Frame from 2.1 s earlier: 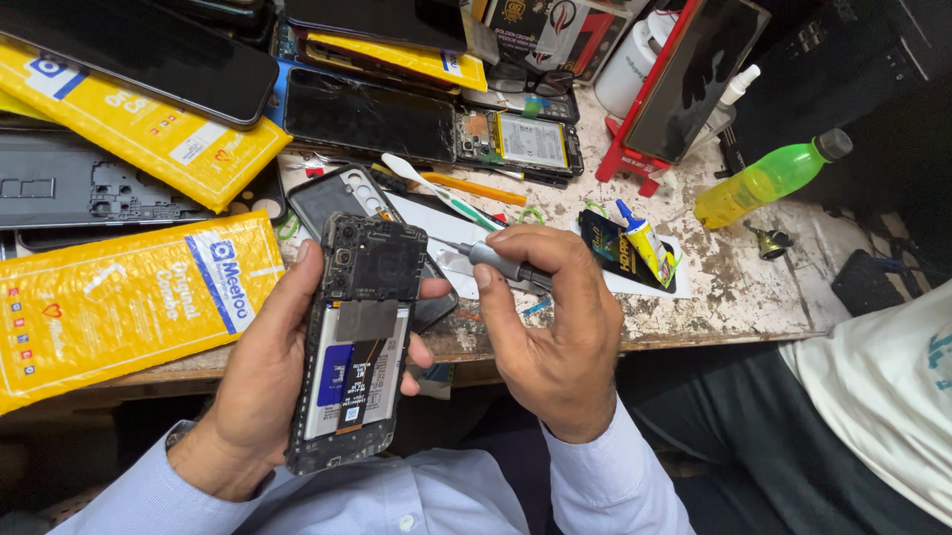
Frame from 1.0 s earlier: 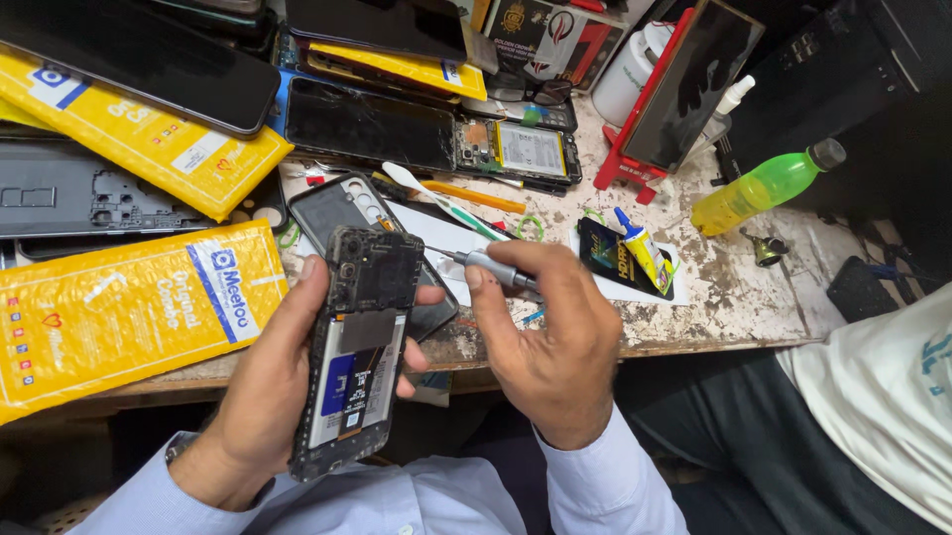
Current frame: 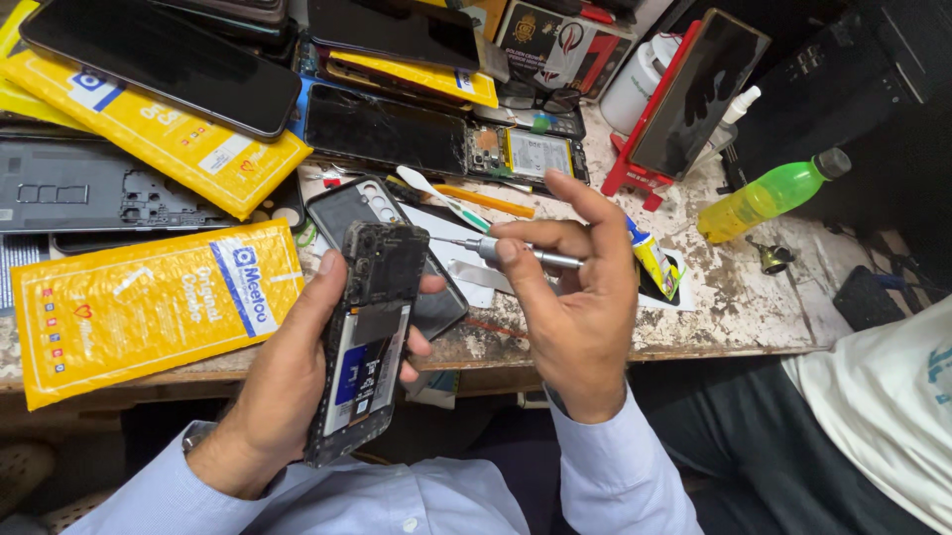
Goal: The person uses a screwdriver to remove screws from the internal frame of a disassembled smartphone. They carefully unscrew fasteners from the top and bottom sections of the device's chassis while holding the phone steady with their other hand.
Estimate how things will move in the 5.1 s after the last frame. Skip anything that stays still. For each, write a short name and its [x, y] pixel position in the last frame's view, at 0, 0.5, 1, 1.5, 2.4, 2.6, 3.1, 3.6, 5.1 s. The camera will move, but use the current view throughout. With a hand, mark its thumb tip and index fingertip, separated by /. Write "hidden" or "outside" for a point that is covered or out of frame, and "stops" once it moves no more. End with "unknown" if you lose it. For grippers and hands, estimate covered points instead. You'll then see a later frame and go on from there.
silver precision screwdriver: [507, 251] [506, 243] [518, 242] [507, 247] [510, 244] [511, 244] [493, 256] [502, 279] hidden
right hand: [504, 243]/[546, 182] [489, 235]/[523, 207] [495, 236]/[515, 223] [482, 254]/[511, 227] [487, 240]/[514, 211] [491, 244]/[519, 202] [493, 264]/[501, 246] [501, 297]/[504, 269] [404, 297]/[388, 231]

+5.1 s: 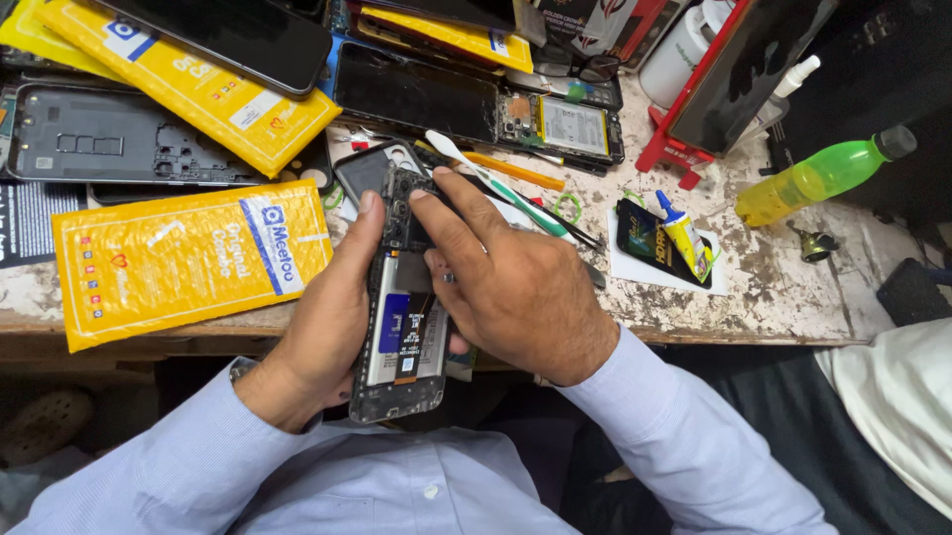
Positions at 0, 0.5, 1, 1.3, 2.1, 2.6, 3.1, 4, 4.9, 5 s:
opened smartphone with exposed battery: [406, 294] [420, 303] [407, 299] [411, 302] [401, 273] [393, 279] [394, 279] [410, 282] [406, 303] [405, 304]
silver precision screwdriver: hidden hidden hidden hidden [531, 269] [520, 271] [530, 271] [514, 317] [517, 305] [517, 309]
left hand: [367, 197]/[455, 229] [392, 209]/[473, 285] [381, 207]/[464, 259] [389, 213]/[462, 284] [418, 271]/[447, 241] [281, 195]/[452, 197] [284, 202]/[450, 201] [326, 270]/[437, 240] [316, 391]/[462, 241] [315, 396]/[472, 243]
right hand: [436, 262]/[425, 190] [461, 246]/[442, 190] [439, 270]/[429, 198] [443, 290]/[422, 204] [455, 263]/[470, 233] [491, 247]/[458, 232] [482, 256]/[467, 231] [420, 302]/[468, 300] [389, 342]/[484, 266] [390, 339]/[485, 267]

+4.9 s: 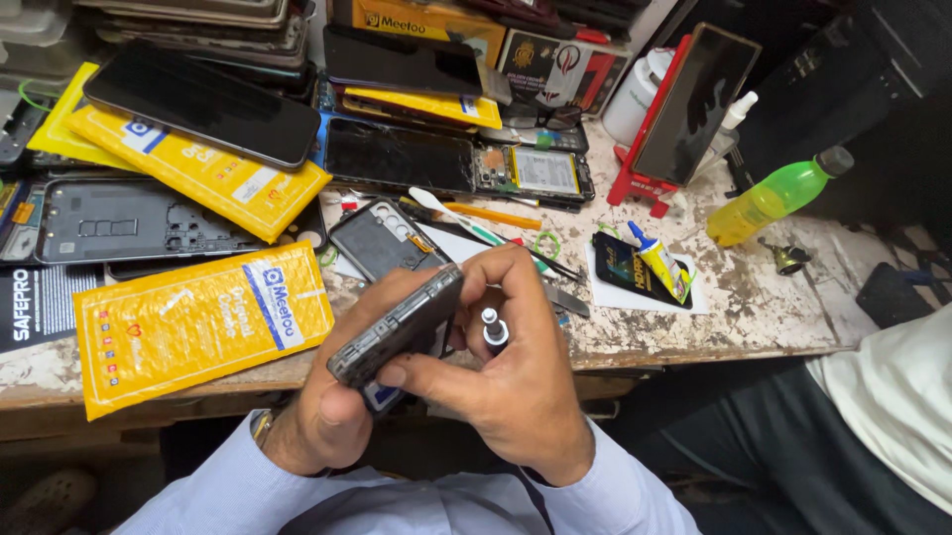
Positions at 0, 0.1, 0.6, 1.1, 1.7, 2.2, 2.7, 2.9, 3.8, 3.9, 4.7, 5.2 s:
opened smartphone with exposed battery: [399, 336] [398, 337] [392, 343] [420, 321] [460, 315] [451, 307] [441, 309] [434, 322] [402, 349] [396, 330] [338, 241] [336, 225]
silver precision screwdriver: [494, 330] [494, 333] [493, 331] [506, 352] [499, 321] [496, 308] hidden hidden [477, 295] [515, 269] [485, 324] [557, 313]
left hand: [328, 409]/[443, 281] [328, 412]/[451, 281] [320, 406]/[448, 291] [384, 324]/[444, 264] [433, 332]/[453, 303] [410, 303]/[452, 294] [400, 292]/[435, 343] [401, 289]/[437, 340] [376, 252]/[456, 325] [349, 239]/[456, 294] [224, 256]/[394, 223] [207, 217]/[387, 199]
right hand: [387, 372]/[462, 299] [387, 370]/[464, 300] [394, 371]/[457, 302] [424, 351]/[472, 266] [429, 370]/[474, 282] [425, 361]/[464, 269] [417, 359]/[435, 295] [412, 376]/[415, 299] [415, 346]/[431, 249] [443, 290]/[474, 222] [460, 308]/[457, 291] [562, 297]/[551, 300]

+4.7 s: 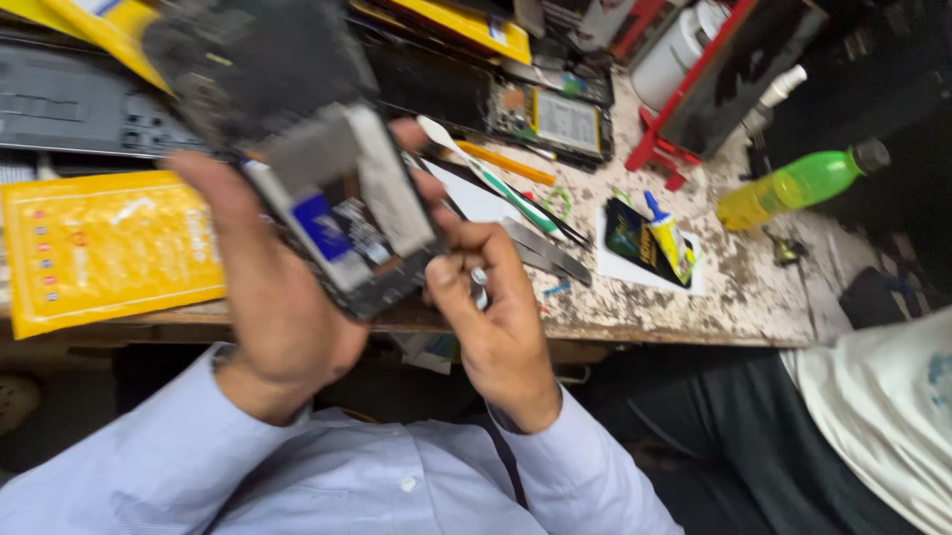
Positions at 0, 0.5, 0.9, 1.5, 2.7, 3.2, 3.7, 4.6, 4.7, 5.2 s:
opened smartphone with exposed battery: [315, 163] [316, 142] [313, 146] [325, 147] [352, 139] [357, 143] [362, 154] stops
silver precision screwdriver: [479, 285] [557, 282] [513, 273] [492, 266] [500, 253] [503, 263] [509, 271] [506, 275] [504, 273] [508, 266]
left hand: [156, 160]/[390, 151] [134, 102]/[383, 118] [170, 128]/[387, 122] [214, 149]/[392, 128] [256, 110]/[415, 124] [272, 114]/[416, 131] [270, 112]/[419, 144] stops
right hand: [453, 264]/[451, 244] [566, 265]/[551, 266] [497, 278]/[534, 257] [480, 270]/[495, 251] [495, 258]/[511, 230] [496, 272]/[505, 256] [505, 279]/[515, 263] [497, 281]/[509, 268] [494, 282]/[507, 267] [497, 271]/[514, 256]

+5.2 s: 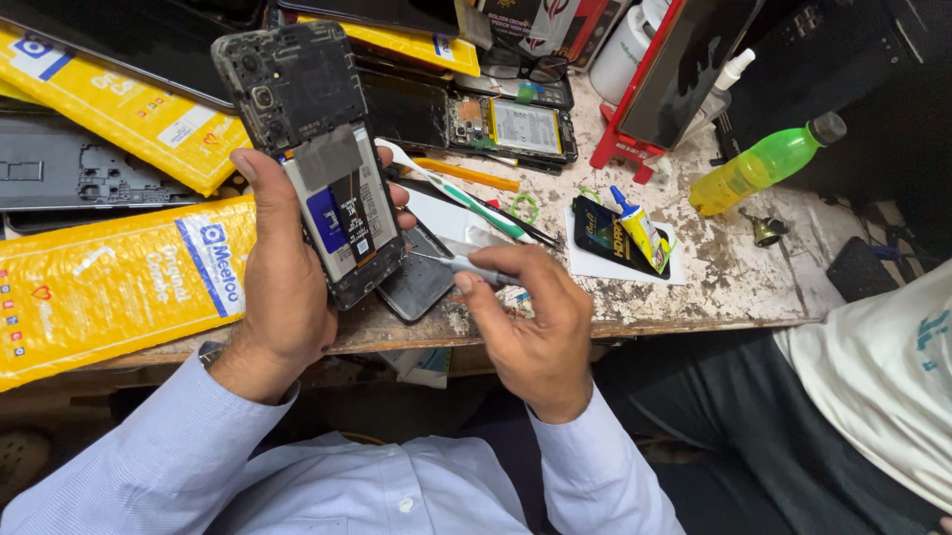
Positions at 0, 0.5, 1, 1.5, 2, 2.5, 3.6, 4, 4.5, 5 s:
opened smartphone with exposed battery: [323, 171] [338, 174] [367, 185] [357, 188] [356, 187] [355, 184] [365, 191] [363, 187] [359, 186] [357, 183]
silver precision screwdriver: [476, 270] [494, 267] [486, 275] [472, 285] [452, 279] [466, 276] [482, 276] [483, 279] [472, 287] [484, 273]
left hand: [229, 145]/[383, 154] [254, 149]/[395, 161] [292, 147]/[417, 184] [269, 146]/[408, 179] [277, 150]/[409, 178] [274, 146]/[404, 175] [300, 160]/[409, 192] [296, 151]/[407, 184] stops
right hand: [466, 276]/[481, 259] [483, 269]/[495, 255] [486, 285]/[498, 269] [464, 294]/[474, 279] [459, 293]/[460, 275] [473, 273]/[476, 248] [487, 282]/[489, 259] [488, 285]/[493, 267] [478, 288]/[481, 271] [488, 277]/[494, 262]

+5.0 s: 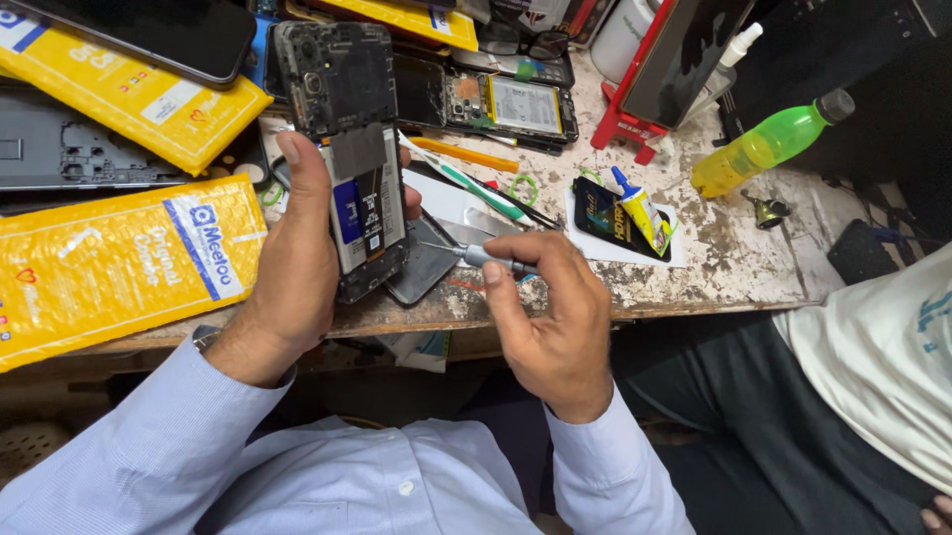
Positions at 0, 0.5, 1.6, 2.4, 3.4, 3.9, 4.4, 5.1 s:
opened smartphone with exposed battery: [353, 165] [341, 168] [300, 127] [291, 151] [303, 170] [301, 168] [325, 172] [320, 161]
silver precision screwdriver: [485, 259] [550, 222] hidden [527, 230] [448, 286] [420, 289] [424, 280] [431, 276]
left hand: [283, 127]/[403, 159] [262, 134]/[396, 152] [214, 91]/[350, 105] [195, 131]/[351, 124] [189, 153]/[365, 147] [197, 153]/[361, 144] [236, 157]/[377, 155] [224, 136]/[376, 147]
right hand: [490, 263]/[496, 247] [531, 216]/[525, 207] [406, 266]/[401, 221] [513, 246]/[567, 203] [427, 297]/[477, 275] [422, 307]/[437, 281] [427, 269]/[429, 245] [430, 291]/[443, 251]

